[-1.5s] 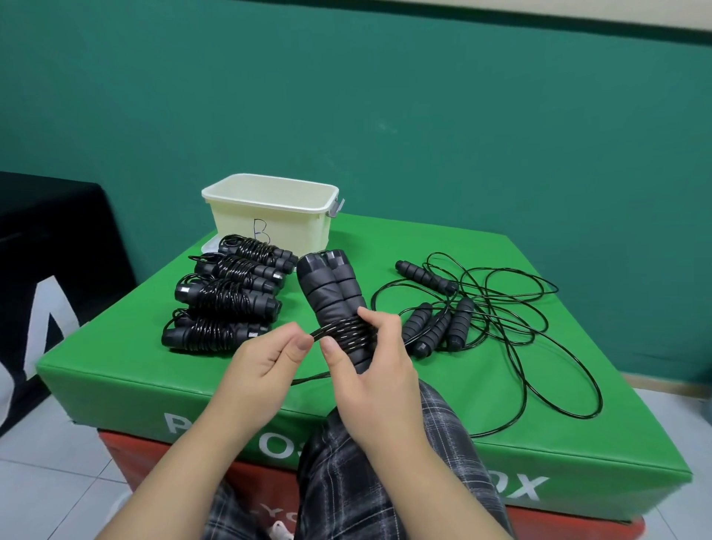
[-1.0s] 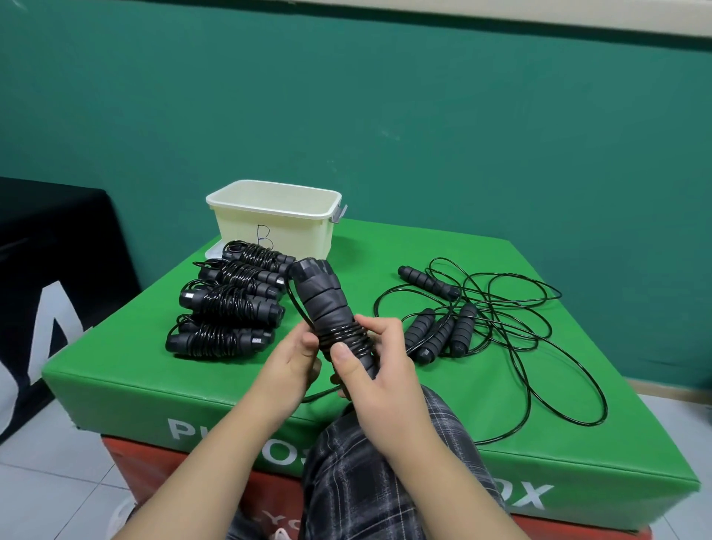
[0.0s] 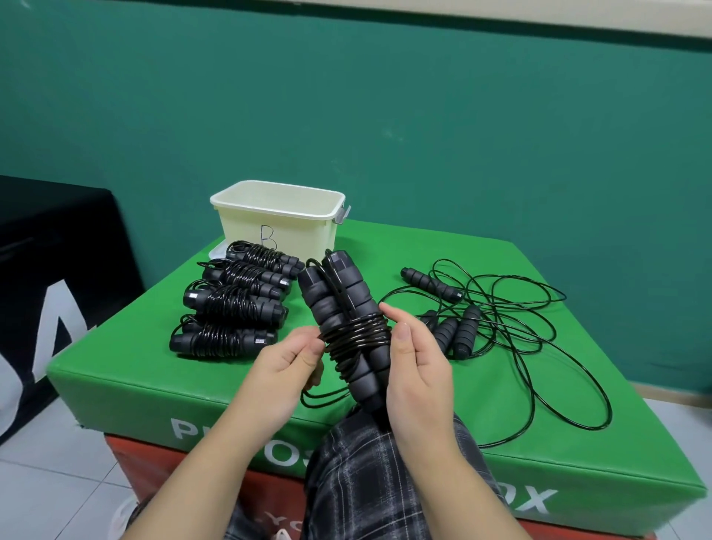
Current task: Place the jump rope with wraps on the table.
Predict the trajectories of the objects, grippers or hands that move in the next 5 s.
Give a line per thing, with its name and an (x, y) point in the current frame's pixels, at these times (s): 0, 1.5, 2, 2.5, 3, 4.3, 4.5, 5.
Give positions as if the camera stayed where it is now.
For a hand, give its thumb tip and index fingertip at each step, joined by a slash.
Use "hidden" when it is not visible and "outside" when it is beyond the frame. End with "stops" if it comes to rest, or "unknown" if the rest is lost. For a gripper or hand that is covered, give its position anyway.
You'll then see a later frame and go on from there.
black jump rope with foam handles: (352, 331) (345, 326) (346, 335) (347, 338) (339, 338) (325, 343) (327, 342) (336, 339)
left hand: (333, 337)/(328, 373) (335, 336)/(326, 323) (334, 335)/(336, 365) (342, 345)/(331, 356) (312, 334)/(295, 363) (320, 332)/(284, 370) (302, 328)/(284, 375) (310, 340)/(307, 359)
right hand: (395, 321)/(373, 308) (340, 355)/(356, 302) (370, 331)/(363, 300) (325, 363)/(372, 298) (324, 361)/(345, 308) (298, 369)/(346, 297) (297, 377)/(354, 293) (309, 366)/(348, 307)

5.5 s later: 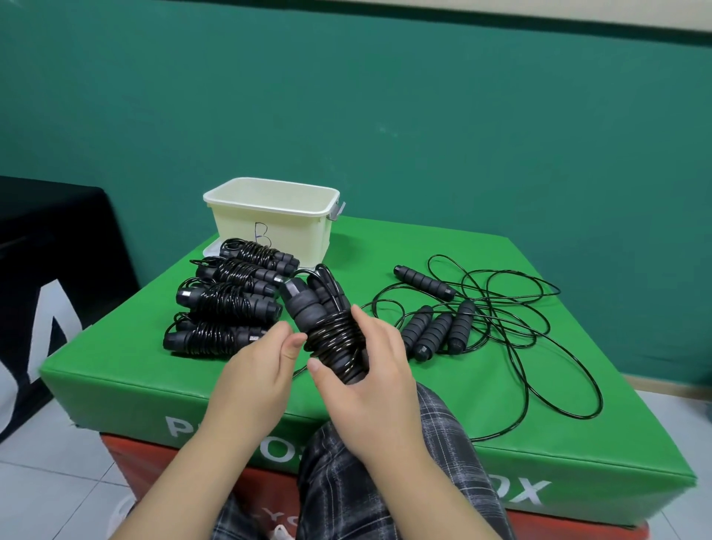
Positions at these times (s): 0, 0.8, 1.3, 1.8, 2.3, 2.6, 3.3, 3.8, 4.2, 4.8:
black jump rope with foam handles: (330, 332) (338, 326) (328, 337) (326, 356) (323, 347) (333, 348) (332, 337) (349, 318) (334, 323) (326, 329)
left hand: (300, 334)/(287, 363) (310, 327)/(308, 351) (305, 327)/(338, 318) (339, 338)/(311, 340) (336, 320)/(303, 350) (314, 337)/(309, 354) (317, 333)/(320, 333) (293, 326)/(302, 330) (284, 328)/(287, 335) (294, 306)/(308, 341)
right hand: (308, 364)/(344, 302) (322, 354)/(339, 306) (317, 367)/(330, 312) (354, 330)/(334, 309) (323, 349)/(337, 325) (346, 330)/(354, 307) (293, 373)/(351, 289) (331, 347)/(363, 292) (329, 355)/(350, 301) (331, 345)/(333, 318)

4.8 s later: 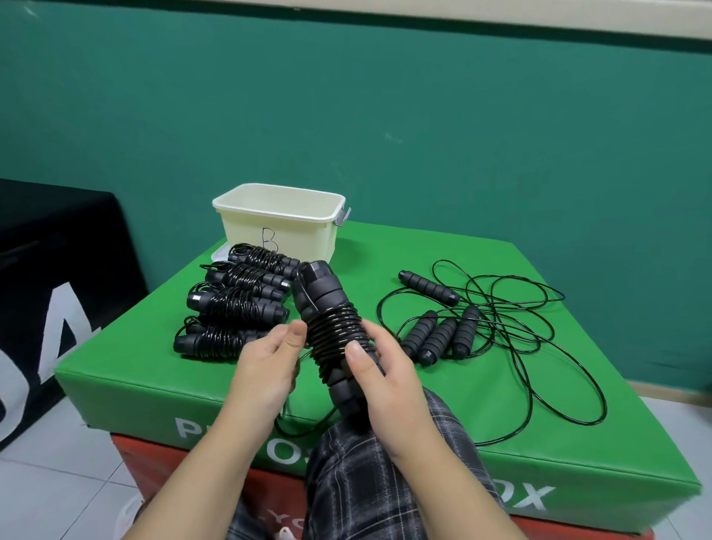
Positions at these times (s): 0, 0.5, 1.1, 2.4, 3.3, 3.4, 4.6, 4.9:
black jump rope with foam handles: (334, 334) (337, 330) (352, 327) (342, 336) (338, 343) (338, 347) (347, 350) (347, 350)
left hand: (304, 312)/(316, 345) (319, 326)/(317, 358) (316, 337)/(328, 314) (323, 339)/(320, 356) (306, 330)/(323, 325) (305, 335)/(331, 340) (326, 325)/(321, 305) (322, 314)/(325, 343)
right hand: (339, 350)/(341, 323) (327, 354)/(351, 301) (342, 352)/(363, 302) (315, 364)/(367, 304) (345, 350)/(335, 337) (347, 350)/(336, 336) (330, 368)/(348, 327) (355, 343)/(367, 305)

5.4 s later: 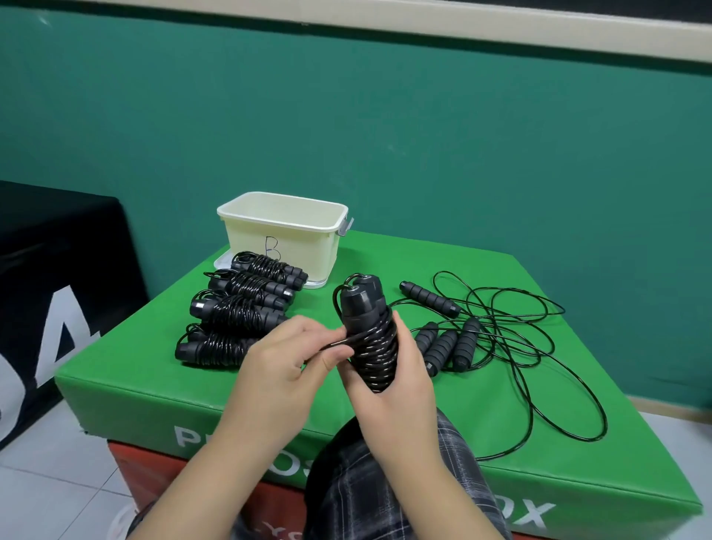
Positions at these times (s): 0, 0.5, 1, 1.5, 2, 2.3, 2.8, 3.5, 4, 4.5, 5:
black jump rope with foam handles: (370, 343) (352, 370) (380, 393) (413, 413) (438, 440) (436, 438) (436, 437) (443, 444) stops
left hand: (350, 343)/(356, 331) (364, 323)/(331, 297) (366, 309)/(396, 320) (455, 368)/(408, 336) (463, 389)/(451, 377) (465, 381)/(449, 373) (452, 372)/(439, 370) (469, 389)/(434, 348) (468, 389)/(451, 358) (463, 389)/(452, 367) (455, 379)/(448, 366)
right hand: (334, 363)/(380, 307) (341, 382)/(360, 318) (389, 374)/(400, 324) (458, 381)/(445, 375) (543, 373)/(483, 419) (506, 355)/(484, 396) (480, 398)/(502, 358) (469, 374)/(508, 331) (465, 378)/(480, 367) (458, 387)/(473, 382) (450, 389)/(454, 378)

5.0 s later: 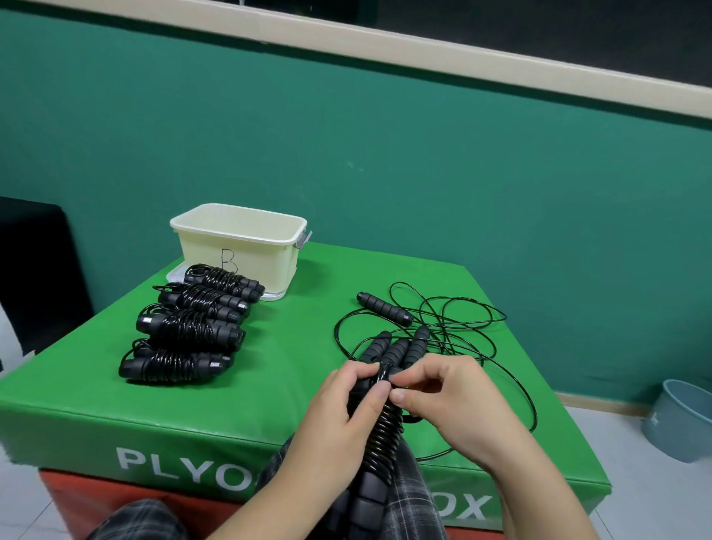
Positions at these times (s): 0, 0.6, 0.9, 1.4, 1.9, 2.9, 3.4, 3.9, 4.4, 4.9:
black jump rope with foam handles: (378, 440) (373, 433) (378, 438) (367, 431) (351, 404) (357, 391) (345, 380) (321, 363) (317, 344) (312, 353)
left hand: (390, 383)/(386, 372) (355, 371)/(377, 364) (362, 376)/(372, 352) (344, 358)/(357, 359) (324, 341)/(338, 338) (342, 354)/(314, 385) (340, 362)/(305, 399) (322, 366)/(286, 402) (294, 299)/(283, 339) (301, 302)/(297, 334)
right hand: (386, 393)/(389, 383) (394, 389)/(396, 374) (393, 383)/(384, 389) (370, 380)/(366, 359) (337, 392)/(368, 339) (334, 385)/(372, 335) (305, 398)/(354, 338) (298, 383)/(330, 355) (293, 340)/(326, 328) (310, 342)/(337, 320)

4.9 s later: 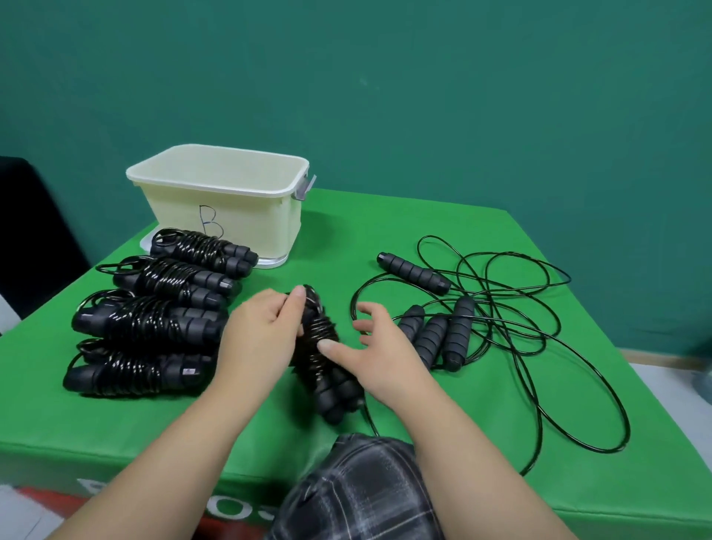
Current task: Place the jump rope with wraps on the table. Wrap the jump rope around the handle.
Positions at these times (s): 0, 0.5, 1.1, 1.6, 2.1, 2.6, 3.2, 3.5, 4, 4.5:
black jump rope with foam handles: (320, 354) (295, 314) (278, 293) stops
black jump rope with foam handles: (463, 308) (463, 308) (463, 308) (463, 308) (474, 316) (519, 322) (510, 313) (528, 313) (488, 273) (453, 321)
left hand: (299, 284)/(297, 330) (336, 345)/(316, 302) (289, 326)/(301, 313) (408, 349)/(395, 315) (430, 375)/(423, 365) (417, 365)/(416, 324) (429, 295)/(420, 294) (409, 291)/(443, 257) (419, 196)/(416, 201) (441, 291)/(447, 281)
right hand: (317, 339)/(354, 301) (399, 326)/(407, 313) (444, 337)/(453, 314) (483, 316)/(479, 340) (454, 345)/(452, 320) (499, 355)/(523, 335) (500, 339)/(512, 320) (510, 345)/(523, 329) (522, 350)/(534, 332) (455, 354)/(460, 315)

